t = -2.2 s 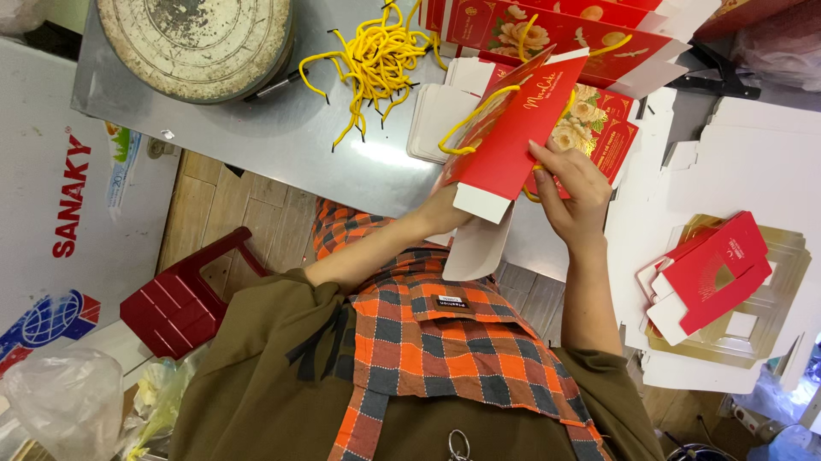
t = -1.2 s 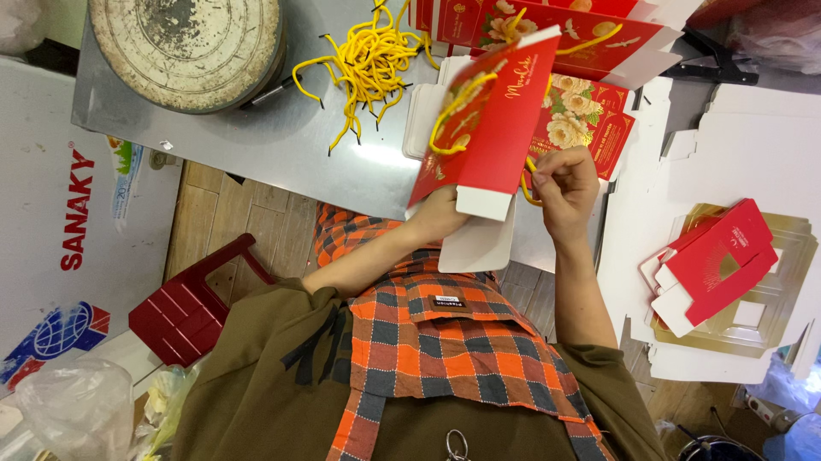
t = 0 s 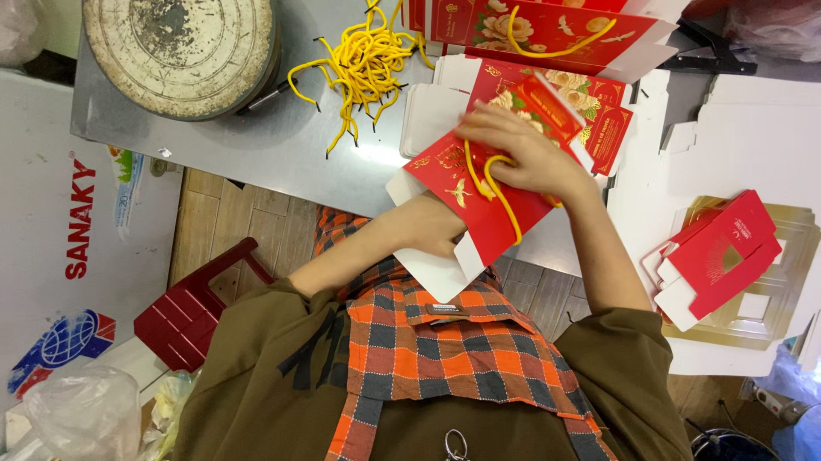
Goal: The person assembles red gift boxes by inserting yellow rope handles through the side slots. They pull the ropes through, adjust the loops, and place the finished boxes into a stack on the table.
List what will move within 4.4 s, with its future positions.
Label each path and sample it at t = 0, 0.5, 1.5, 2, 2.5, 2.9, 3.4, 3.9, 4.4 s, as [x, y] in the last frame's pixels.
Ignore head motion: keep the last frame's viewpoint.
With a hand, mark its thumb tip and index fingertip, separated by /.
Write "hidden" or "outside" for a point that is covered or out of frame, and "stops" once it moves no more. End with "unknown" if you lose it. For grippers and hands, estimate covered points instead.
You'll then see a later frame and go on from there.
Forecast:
red gift box: [494, 173] [496, 146] [524, 37] [536, 44] stops
red gift box: [577, 109] [577, 109] [577, 109] [577, 109] [577, 109] [577, 109] [577, 109] [545, 132] [562, 142]
yellow rope handle: [503, 199] [555, 142] [588, 39] [544, 89] stops
yellow rope handle: hidden hidden hidden hidden [479, 123] [521, 150] [597, 159] [548, 141] [581, 167]
left hand: [468, 246]/[480, 226] [430, 185]/[439, 166] [394, 149]/[387, 140] [387, 82]/[381, 76] [457, 162]/[455, 153] [409, 167]/[407, 164] [381, 120]/[372, 100] [480, 120]/[469, 116] [509, 146]/[502, 142]
right hand: [495, 167]/[459, 134] [627, 132]/[629, 112] [533, 50]/[542, 6] [530, 167]/[543, 138] [502, 121]/[471, 97] [631, 122]/[607, 106] [601, 163]/[617, 167] [502, 162]/[504, 150] [529, 155]/[541, 146]

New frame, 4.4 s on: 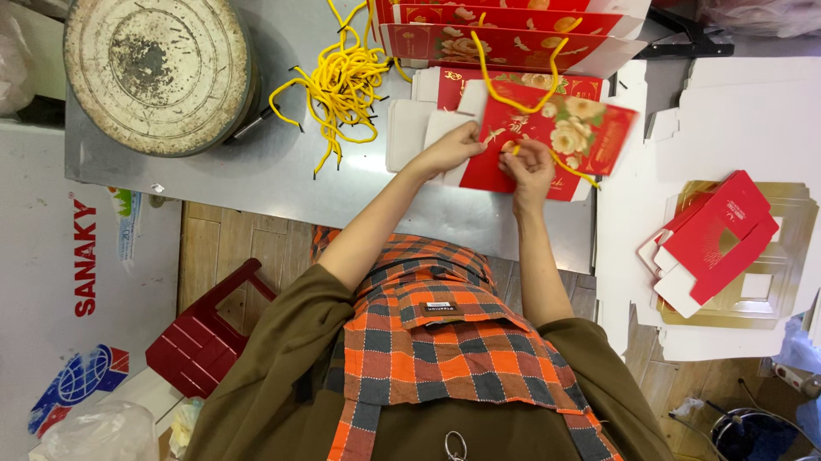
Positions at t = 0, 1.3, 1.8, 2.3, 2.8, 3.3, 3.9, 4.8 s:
red gift box: [532, 138] [496, 118] [484, 139] [459, 128] [465, 130] [466, 133] [463, 132] [457, 118]
yellow rope handle: [558, 160] [480, 153] [511, 146] [474, 165] [442, 195] [441, 198] [428, 195] [402, 133]
left hand: [487, 146]/[481, 143] [444, 178]/[454, 162] [424, 157]/[417, 133] [472, 169]/[475, 158] [455, 180]/[452, 176] [453, 180]/[450, 179] [450, 176]/[459, 166] [457, 146]/[455, 144]
right hand: [506, 154]/[517, 143] [475, 164]/[486, 160] [574, 132]/[574, 126] [467, 171]/[506, 123] [538, 152]/[559, 144] [544, 133]/[552, 125] [508, 166]/[505, 156] [496, 159]/[490, 146]

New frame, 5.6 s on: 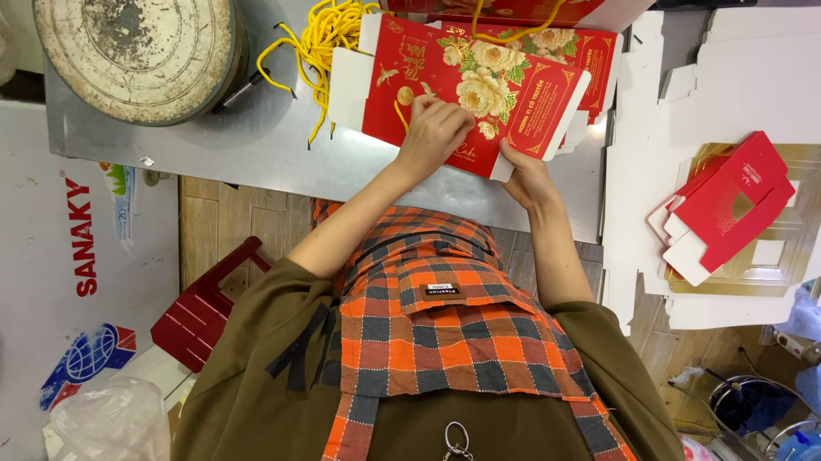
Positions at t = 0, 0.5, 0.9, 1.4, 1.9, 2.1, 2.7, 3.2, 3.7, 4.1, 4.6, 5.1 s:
red gift box: [462, 97] [458, 101] [472, 116] [460, 139] [461, 127] [461, 126] [467, 133] [446, 170] [448, 172] [450, 175] [442, 173] [442, 175]
yellow rope handle: [402, 115] [398, 116] [405, 117] [403, 138] [397, 132] [399, 129] [396, 124] [408, 35] hidden hidden hidden hidden
yellow rope handle: hidden hidden hidden hidden hidden hidden hidden hidden hidden hidden [324, 113] [364, 98]
left hand: [470, 125]/[467, 121] [466, 161]/[478, 120] [469, 176]/[482, 128] [460, 194]/[477, 152] [458, 147]/[453, 143] [460, 143]/[452, 142] [464, 136]/[455, 133] [375, 25]/[392, 22] [369, 69]/[360, 62] [373, 120]/[351, 106] [361, 89]/[345, 92] [369, 71]/[359, 60]
right hand: [506, 139]/[497, 124] [520, 164]/[509, 130] [528, 174]/[526, 124] [497, 160]/[498, 139] [494, 162]/[495, 149] [493, 165]/[495, 152] [476, 188]/[478, 160] [508, 165]/[502, 159] [522, 149]/[520, 149] [518, 155]/[514, 148] [509, 152]/[504, 147] [502, 149]/[498, 146]

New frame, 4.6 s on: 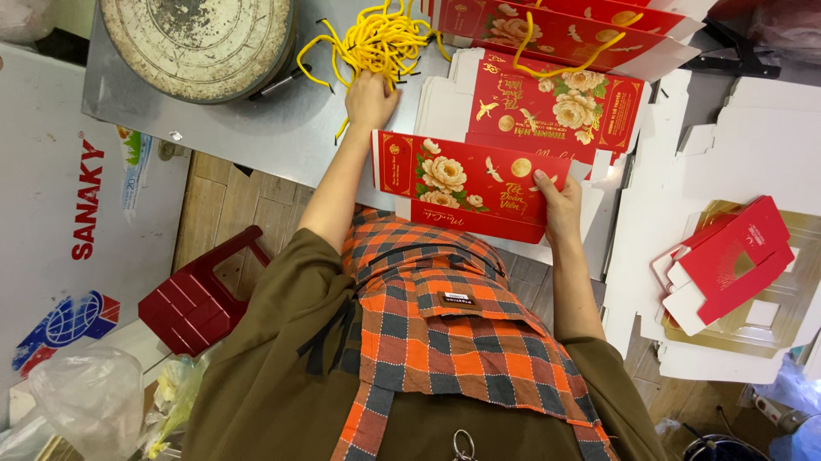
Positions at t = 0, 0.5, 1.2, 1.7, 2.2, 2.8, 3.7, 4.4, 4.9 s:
red gift box: [471, 184] [471, 187] [461, 183] [464, 184] [464, 185] [465, 185] [456, 185] [447, 183] [446, 184]
yellow rope handle: [359, 109] [410, 100] [492, 143] [503, 145] [493, 149] [489, 144] [442, 131] [497, 163] [499, 167]
left hand: [399, 92]/[384, 92] [421, 75]/[412, 63] [507, 152]/[513, 140] [510, 152]/[519, 137] [507, 157]/[516, 145] [508, 150]/[500, 141] [502, 151]/[508, 143] [514, 177]/[510, 162] [504, 177]/[512, 161]
right hand: [540, 174]/[535, 169] [533, 170]/[529, 166] [519, 163]/[514, 158] [518, 164]/[512, 160] [517, 164]/[512, 159] [517, 165]/[510, 159] [525, 163]/[511, 160] [505, 180]/[495, 168] [518, 179]/[510, 174]

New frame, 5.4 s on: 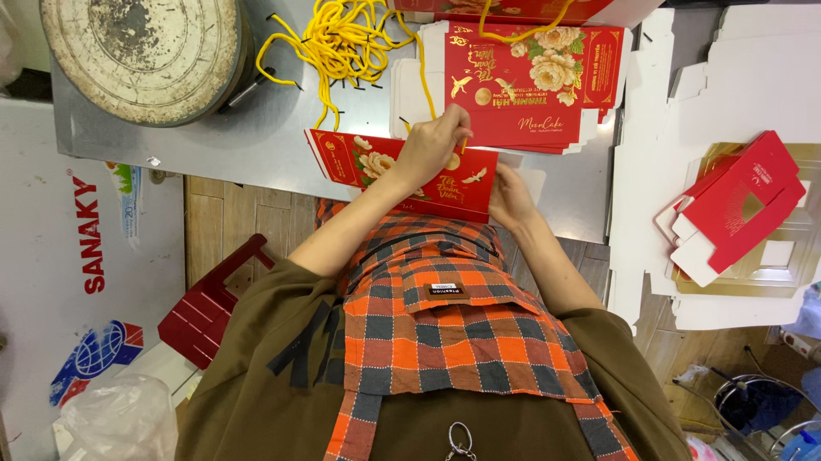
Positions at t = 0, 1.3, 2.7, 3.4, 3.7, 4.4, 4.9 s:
red gift box: [413, 175] [463, 161] [500, 169] [541, 92] [551, 98] [523, 67] [521, 71]
yellow rope handle: hidden hidden hidden outside [531, 97] [491, 24] [484, 18]
yellow rope handle: [462, 143] [506, 131] [512, 146] [606, 34] [603, 87] [596, 55] [579, 74]
left hand: [473, 130]/[459, 125] [466, 126]/[457, 111] [446, 123]/[444, 140] [441, 169]/[473, 150] [436, 185]/[446, 179] [443, 151]/[463, 126] [436, 150]/[456, 134]
right hand: [493, 159]/[470, 156] [468, 137]/[471, 115] [454, 135]/[455, 133] [513, 113]/[524, 108] [511, 122]/[526, 124] [511, 125]/[524, 117] [502, 137]/[516, 138]

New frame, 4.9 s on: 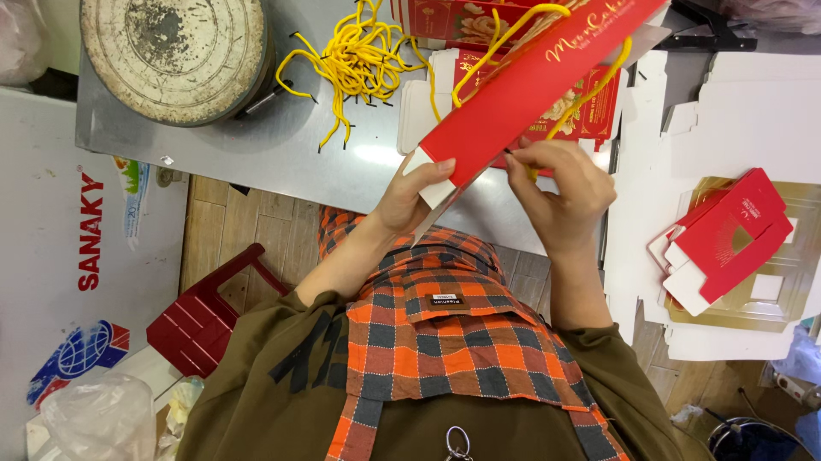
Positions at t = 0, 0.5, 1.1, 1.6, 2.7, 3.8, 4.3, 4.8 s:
red gift box: [532, 92] [499, 150] [446, 150] [497, 129] [486, 168] outside [522, 38] [522, 38]
yellow rope handle: [500, 42] [484, 99] [426, 105] [467, 88] hidden hidden hidden hidden
yellow rope handle: [588, 96] [576, 134] [506, 117] [511, 164] [516, 156] outside [535, 62] [535, 62]
left hand: [449, 161]/[468, 147] [432, 213]/[450, 198] [435, 190]/[439, 173] [449, 183]/[461, 170] [377, 173]/[450, 161] [436, 164]/[419, 136] [369, 125]/[370, 93] [343, 75]/[340, 71]
right hand: [513, 150]/[526, 151] [489, 196]/[505, 172] [441, 184]/[441, 151] [524, 156]/[538, 139] [507, 161]/[518, 141] [529, 11]/outside [509, 122]/[531, 78] [470, 173]/[475, 144]

